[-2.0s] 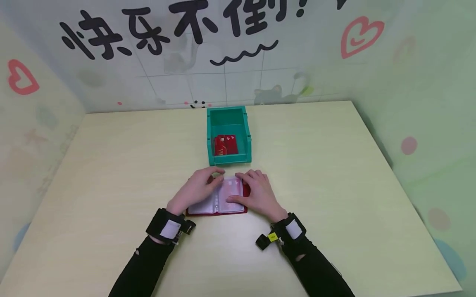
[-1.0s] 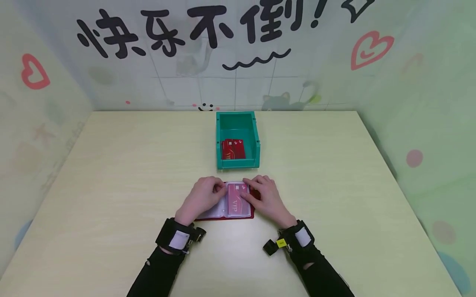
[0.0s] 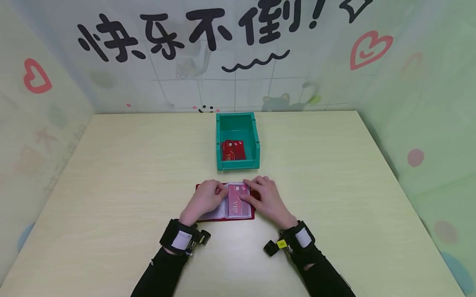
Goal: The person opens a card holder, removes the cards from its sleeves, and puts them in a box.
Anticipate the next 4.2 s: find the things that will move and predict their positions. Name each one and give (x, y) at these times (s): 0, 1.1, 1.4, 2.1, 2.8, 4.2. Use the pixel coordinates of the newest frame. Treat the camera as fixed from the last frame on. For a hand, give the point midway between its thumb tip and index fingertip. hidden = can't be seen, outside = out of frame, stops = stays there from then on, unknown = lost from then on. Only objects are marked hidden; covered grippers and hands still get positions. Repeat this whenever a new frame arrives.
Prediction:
red VIP card: (238, 200) (238, 200) (237, 199) (233, 198) (226, 198) (227, 162)
left hand: (224, 192) (224, 194) (224, 194) (219, 193) (218, 190) (224, 151)

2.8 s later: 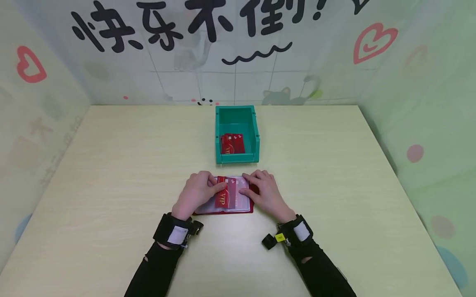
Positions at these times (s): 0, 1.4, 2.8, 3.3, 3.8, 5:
red VIP card: (225, 193) (227, 157) (234, 143) stops
left hand: (218, 185) (224, 146) (231, 134) (233, 136) (230, 175) (224, 183)

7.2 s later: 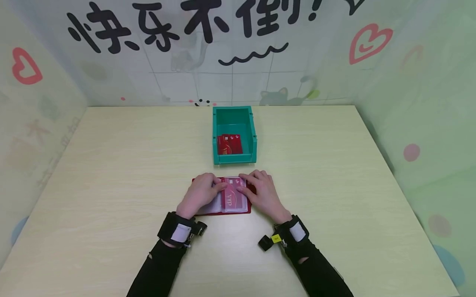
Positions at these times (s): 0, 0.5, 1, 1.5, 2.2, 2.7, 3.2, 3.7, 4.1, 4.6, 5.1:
red VIP card: (232, 194) (229, 195) (221, 198) (208, 192) (225, 146) (231, 143) stops
left hand: (221, 186) (221, 190) (213, 190) (204, 178) (222, 137) (230, 134) (228, 144) (230, 164) (225, 179) (219, 171) (217, 184)

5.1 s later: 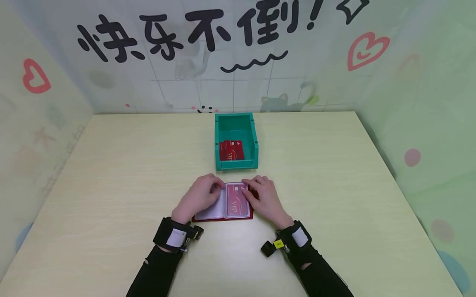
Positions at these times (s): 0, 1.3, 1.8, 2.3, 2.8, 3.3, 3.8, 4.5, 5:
red VIP card: (237, 200) (237, 200) (237, 200) (237, 200) (236, 199) (234, 199) (234, 198) (220, 199) (211, 196)
left hand: (221, 187) (223, 187) (222, 187) (222, 189) (222, 189) (220, 187) (221, 186) (217, 186) (211, 177)

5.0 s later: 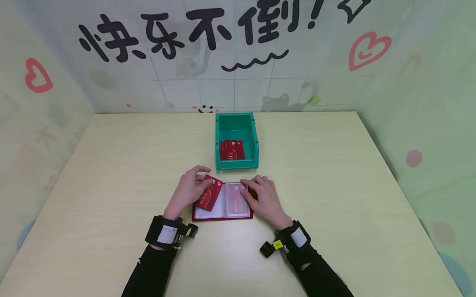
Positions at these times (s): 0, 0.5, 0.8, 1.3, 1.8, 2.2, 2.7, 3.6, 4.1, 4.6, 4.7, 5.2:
red VIP card: (210, 193) (224, 168) (233, 145) (237, 145) hidden hidden hidden (233, 151) stops
left hand: (210, 175) (223, 156) (231, 140) (238, 141) (240, 151) (240, 149) (240, 153) (222, 176) (215, 184) (221, 188) stops

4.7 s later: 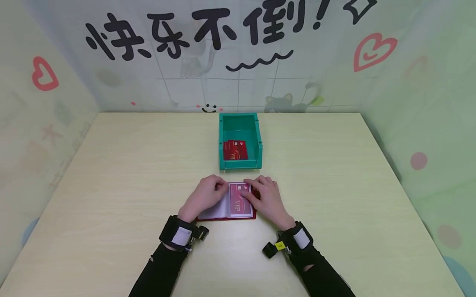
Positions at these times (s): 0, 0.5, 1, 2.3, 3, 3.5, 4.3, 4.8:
red VIP card: (239, 199) (239, 199) (239, 199) (239, 199) (240, 199) (238, 200) (220, 197) (215, 175)
left hand: (225, 185) (226, 186) (228, 190) (227, 194) (229, 193) (225, 191) (211, 190) (208, 171)

